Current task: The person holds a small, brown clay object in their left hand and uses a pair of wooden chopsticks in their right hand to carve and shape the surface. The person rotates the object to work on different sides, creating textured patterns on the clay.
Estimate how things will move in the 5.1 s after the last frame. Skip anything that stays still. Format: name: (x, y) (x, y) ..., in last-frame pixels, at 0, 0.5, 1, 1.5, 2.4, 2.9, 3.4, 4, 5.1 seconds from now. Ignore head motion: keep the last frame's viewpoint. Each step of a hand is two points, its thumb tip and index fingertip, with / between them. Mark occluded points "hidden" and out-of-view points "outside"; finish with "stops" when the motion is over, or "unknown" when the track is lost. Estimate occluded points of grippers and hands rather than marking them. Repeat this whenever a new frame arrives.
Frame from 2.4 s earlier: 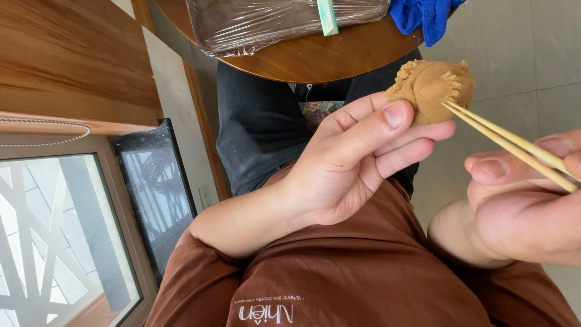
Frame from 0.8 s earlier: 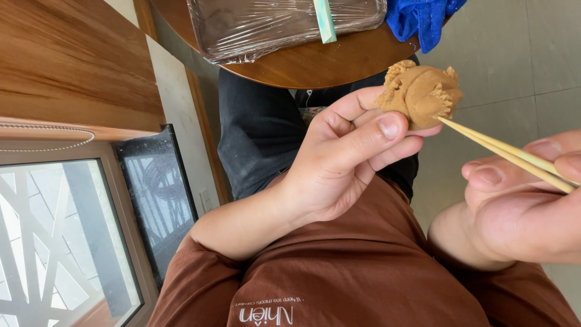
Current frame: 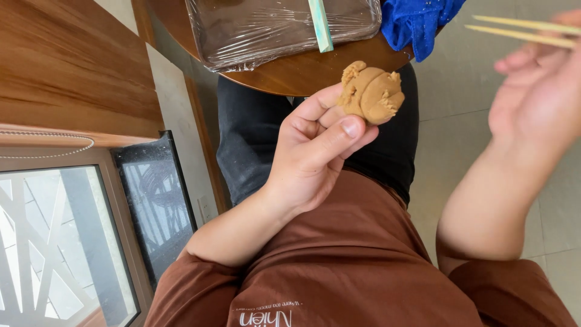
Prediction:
small brown clay figure: (372, 94) (350, 97) (346, 107) (343, 118) (348, 142) (348, 142) (349, 143) (349, 144) (346, 151)
pair of wooden chopsticks: (528, 31) (501, 16) (470, 49) (512, 125) (418, 194) (414, 194) (413, 198) (413, 197) (459, 212)
left hand: (356, 124)/(358, 87) (337, 128)/(336, 82) (332, 139)/(327, 84) (323, 141)/(328, 89) (316, 153)/(358, 106) (316, 154)/(358, 106) (317, 155)/(359, 107) (318, 155)/(360, 107) (316, 164)/(352, 111)
right hand: (565, 33)/(553, 21) outside/(484, 1) (464, 14)/(457, 19) outside/(545, 128) (406, 163)/(456, 196) (446, 192)/(451, 202) (458, 204)/(445, 204) (471, 214)/(446, 201) (480, 217)/(500, 208)

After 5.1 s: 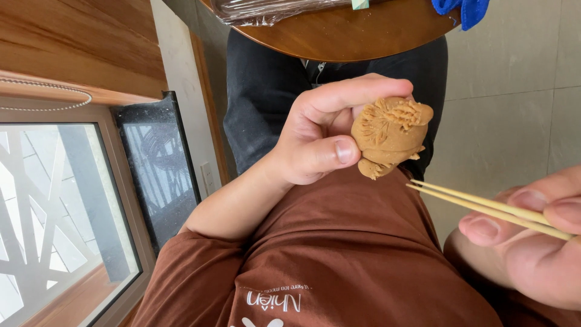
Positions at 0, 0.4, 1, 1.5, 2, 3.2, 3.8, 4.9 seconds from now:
pair of wooden chopsticks: (497, 210) (482, 194) (478, 188) (476, 186) (475, 181) (477, 177) (479, 175) (484, 176)
left hand: (353, 147)/(402, 85) (366, 160)/(405, 91) (367, 163)/(403, 90) (366, 162)/(401, 90) (367, 162)/(397, 88) (367, 160)/(396, 87) (371, 157)/(396, 85) (371, 157)/(395, 83)
right hand: (521, 218)/(549, 211) (480, 189)/(525, 193) (472, 175)/(522, 183) (506, 169)/(519, 186) (559, 169)/(523, 184) (555, 157)/(531, 180) (554, 158)/(543, 176) (556, 151)/(529, 180)

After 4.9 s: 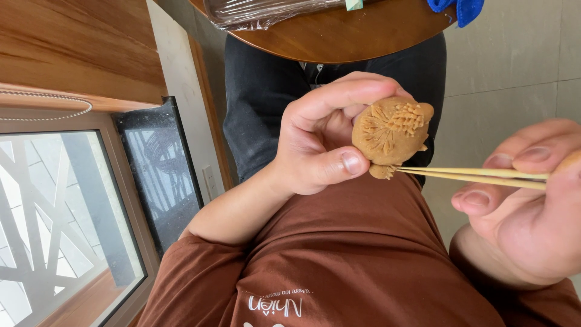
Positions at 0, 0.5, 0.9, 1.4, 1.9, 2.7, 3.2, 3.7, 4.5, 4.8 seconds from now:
small brown clay figure: (390, 134) (381, 93) (364, 61) (375, 61) (378, 112) (393, 139) (394, 142) (395, 143) (388, 143) (388, 147)
pair of wooden chopsticks: (481, 176) (546, 39) outside (552, 56) (535, 122) (494, 190) (486, 191) (484, 189) (494, 200) (490, 195)
left hand: (363, 161)/(384, 87) (347, 108)/(377, 60) (343, 75)/(354, 45) (347, 73)/(370, 45) (355, 140)/(367, 82) (368, 167)/(383, 104) (369, 170)/(385, 106) (369, 170)/(386, 107) (364, 172)/(378, 104) (365, 175)/(374, 110)
right hand: (553, 149)/(526, 179) outside/(578, 57) outside outside outside/(537, 180) (579, 201)/(545, 191) (553, 191)/(536, 189) (550, 190)/(534, 187) (575, 231)/(548, 199) (467, 206)/(537, 185)

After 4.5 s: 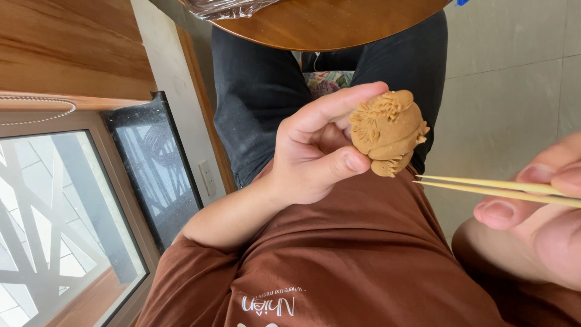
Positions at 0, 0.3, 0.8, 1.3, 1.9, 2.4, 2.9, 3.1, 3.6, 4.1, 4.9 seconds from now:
small brown clay figure: (388, 131) (387, 137) (388, 138) (390, 138) (390, 134) (387, 115) (379, 97) (376, 97) stops
pair of wooden chopsticks: (504, 188) (498, 183) (487, 175) (484, 173) (483, 166) (482, 149) (510, 119) (498, 126) (483, 170) (470, 186) (469, 194)
left hand: (361, 164)/(375, 88) (363, 168)/(371, 95) (366, 169)/(372, 95) (365, 168)/(373, 96) (363, 166)/(366, 89) (363, 143)/(371, 77) (358, 124)/(368, 89) (353, 120)/(364, 90) (350, 119)/(366, 92) (351, 116)/(369, 89) (350, 118)/(356, 88)
right hand: outside/(565, 186) (473, 194)/(551, 170) (478, 170)/(518, 175) (467, 166)/(518, 174) (558, 131)/(530, 160) (572, 113)/(533, 137) outside/(548, 105) (574, 115)/(539, 120) (472, 148)/(440, 144) (406, 164)/(400, 124) (397, 169)/(394, 126)

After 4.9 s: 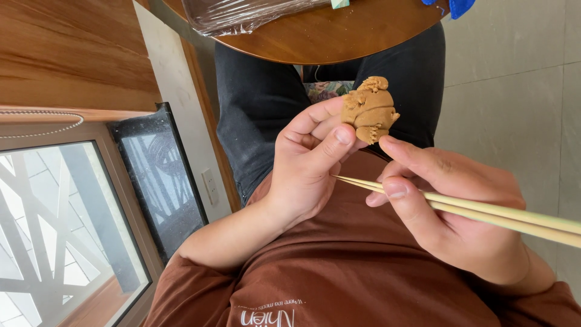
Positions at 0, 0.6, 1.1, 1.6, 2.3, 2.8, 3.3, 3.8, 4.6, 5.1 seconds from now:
small brown clay figure: (370, 109) (368, 107) (367, 112) (359, 119) (367, 90) (325, 74) (316, 92) (323, 118) (334, 124) (334, 125)
pair of wooden chopsticks: (461, 207) (467, 209) (465, 209) (479, 210) (474, 188) (518, 41) (492, 116) (475, 165) (452, 156) (450, 155)
left hand: (346, 131)/(352, 102) (344, 138)/(343, 101) (351, 149)/(348, 103) (341, 161)/(338, 105) (349, 137)/(338, 80) (316, 117)/(308, 67) (308, 137)/(289, 80) (327, 174)/(286, 106) (339, 181)/(299, 110) (338, 181)/(300, 111)
right hand: (391, 182)/(388, 140) (390, 182)/(386, 138) (388, 184)/(382, 143) (507, 208)/(471, 190) (397, 168)/(393, 180) (476, 12)/(463, 23) outside (469, 203)/(521, 153) (517, 132)/(498, 140) (522, 130)/(495, 134)

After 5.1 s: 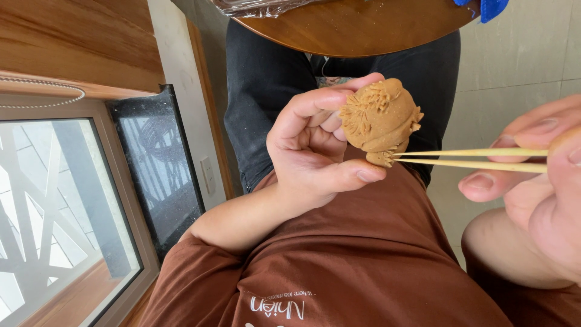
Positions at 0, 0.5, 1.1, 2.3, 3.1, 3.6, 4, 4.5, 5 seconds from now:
small brown clay figure: (380, 119) (380, 120) (381, 119) (386, 111) (399, 97) (400, 99) (400, 102) (396, 101) (395, 102)
pair of wooden chopsticks: (481, 159) (480, 158) (480, 155) (488, 153) (499, 159) (490, 160) (488, 160) (502, 169) (490, 163)
left hand: (376, 178)/(345, 102) (376, 179)/(345, 102) (378, 178)/(348, 101) (380, 169)/(352, 96) (381, 144)/(367, 85) (381, 149)/(368, 87) (380, 150)/(369, 88) (385, 153)/(361, 86) (387, 157)/(361, 90)
right hand: (563, 139)/(532, 142) (567, 136)/(528, 139) (562, 139)/(546, 137) (579, 127)/(547, 135) (509, 153)/(551, 154) (495, 144)/(542, 153) (472, 152)/(537, 153) (523, 181)/(559, 161) (495, 160)/(535, 158)

